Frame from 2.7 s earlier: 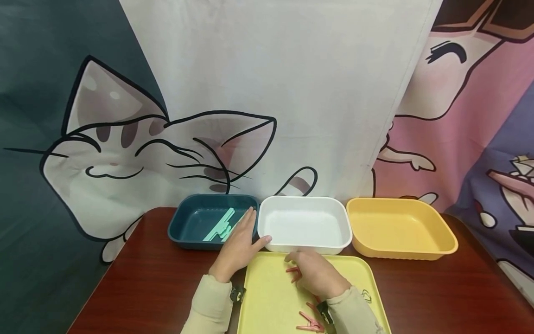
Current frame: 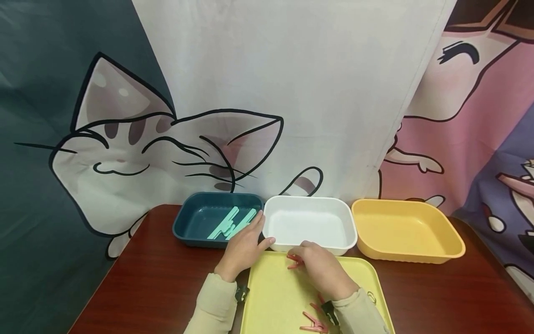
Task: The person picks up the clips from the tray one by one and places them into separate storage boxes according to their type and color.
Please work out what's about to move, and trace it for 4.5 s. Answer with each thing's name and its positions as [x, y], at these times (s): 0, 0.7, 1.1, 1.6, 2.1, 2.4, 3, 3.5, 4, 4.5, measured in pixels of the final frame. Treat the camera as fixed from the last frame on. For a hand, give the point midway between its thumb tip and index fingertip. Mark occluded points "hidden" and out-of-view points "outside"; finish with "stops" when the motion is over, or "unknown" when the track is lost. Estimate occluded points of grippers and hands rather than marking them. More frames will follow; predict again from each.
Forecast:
pink clothespin: [296, 262] [293, 248] [292, 243] [290, 235] [288, 232] [287, 231] [283, 233] [281, 237] stops
right hand: [289, 263] [291, 250] [290, 245] [288, 238] [287, 233] [286, 233] [282, 236] stops

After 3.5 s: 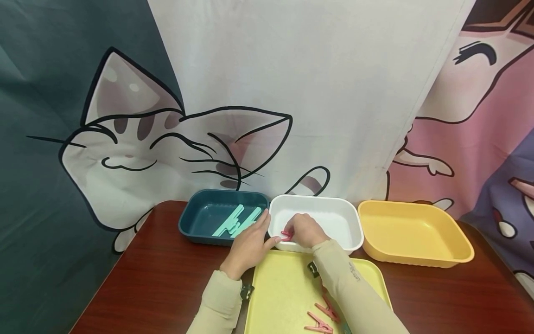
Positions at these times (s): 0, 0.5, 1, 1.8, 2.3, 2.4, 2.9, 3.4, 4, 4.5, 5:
right hand: [288, 238] [288, 241] [289, 238] [298, 228] [305, 234] [306, 235] [313, 244] [322, 255] [323, 268] [326, 275] [324, 278]

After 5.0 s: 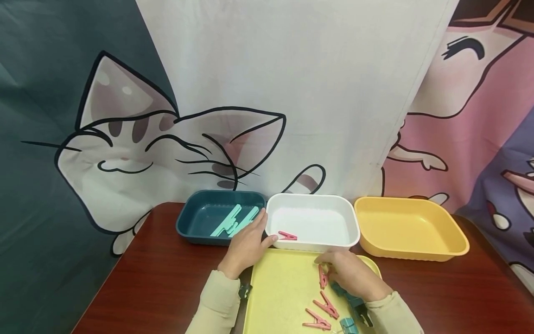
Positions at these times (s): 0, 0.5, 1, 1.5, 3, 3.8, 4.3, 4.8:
pink clothespin: [323, 276] [323, 278] [323, 277] [322, 275] [318, 270] [319, 262] [317, 252] [317, 244]
right hand: [322, 275] [321, 274] [323, 274] [324, 276] [320, 272] [322, 265] [323, 257] [322, 249]

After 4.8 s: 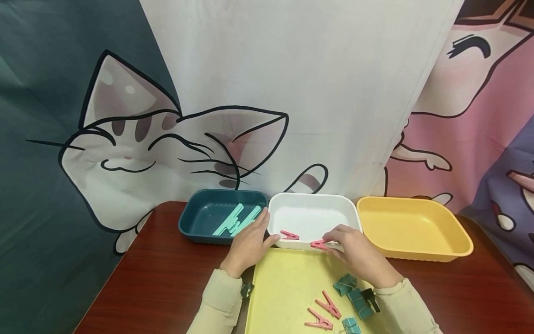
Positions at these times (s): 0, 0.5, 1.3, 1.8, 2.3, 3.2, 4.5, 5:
pink clothespin: [320, 244] [322, 237] [322, 232] [323, 233] [322, 234] [322, 239] stops
right hand: [325, 249] [326, 240] [326, 235] [327, 235] [326, 237] [327, 242] [329, 232] [334, 239]

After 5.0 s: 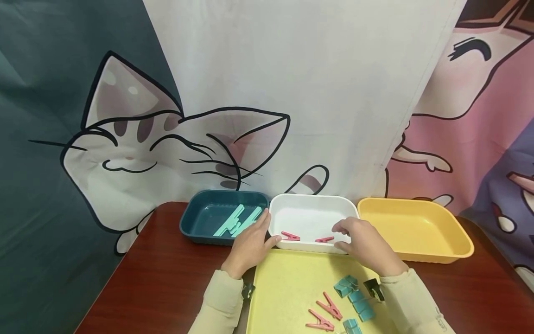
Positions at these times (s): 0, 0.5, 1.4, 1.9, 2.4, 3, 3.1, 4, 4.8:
right hand: [335, 240] [335, 256] [332, 284] [328, 299] [329, 314] [329, 318] [330, 318] [332, 316] [332, 313]

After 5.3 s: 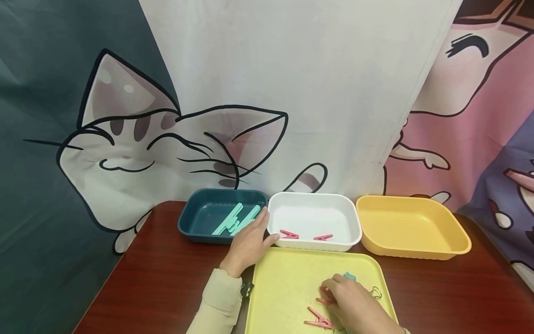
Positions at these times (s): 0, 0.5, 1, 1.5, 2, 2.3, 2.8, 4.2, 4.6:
pink clothespin: [326, 296] [328, 291] [329, 284] [329, 276] [330, 265] [330, 258] [330, 247] [329, 227] [330, 222]
right hand: [328, 306] [324, 295] [325, 287] [326, 279] [326, 270] [328, 264] [330, 251] [328, 229] [331, 223]

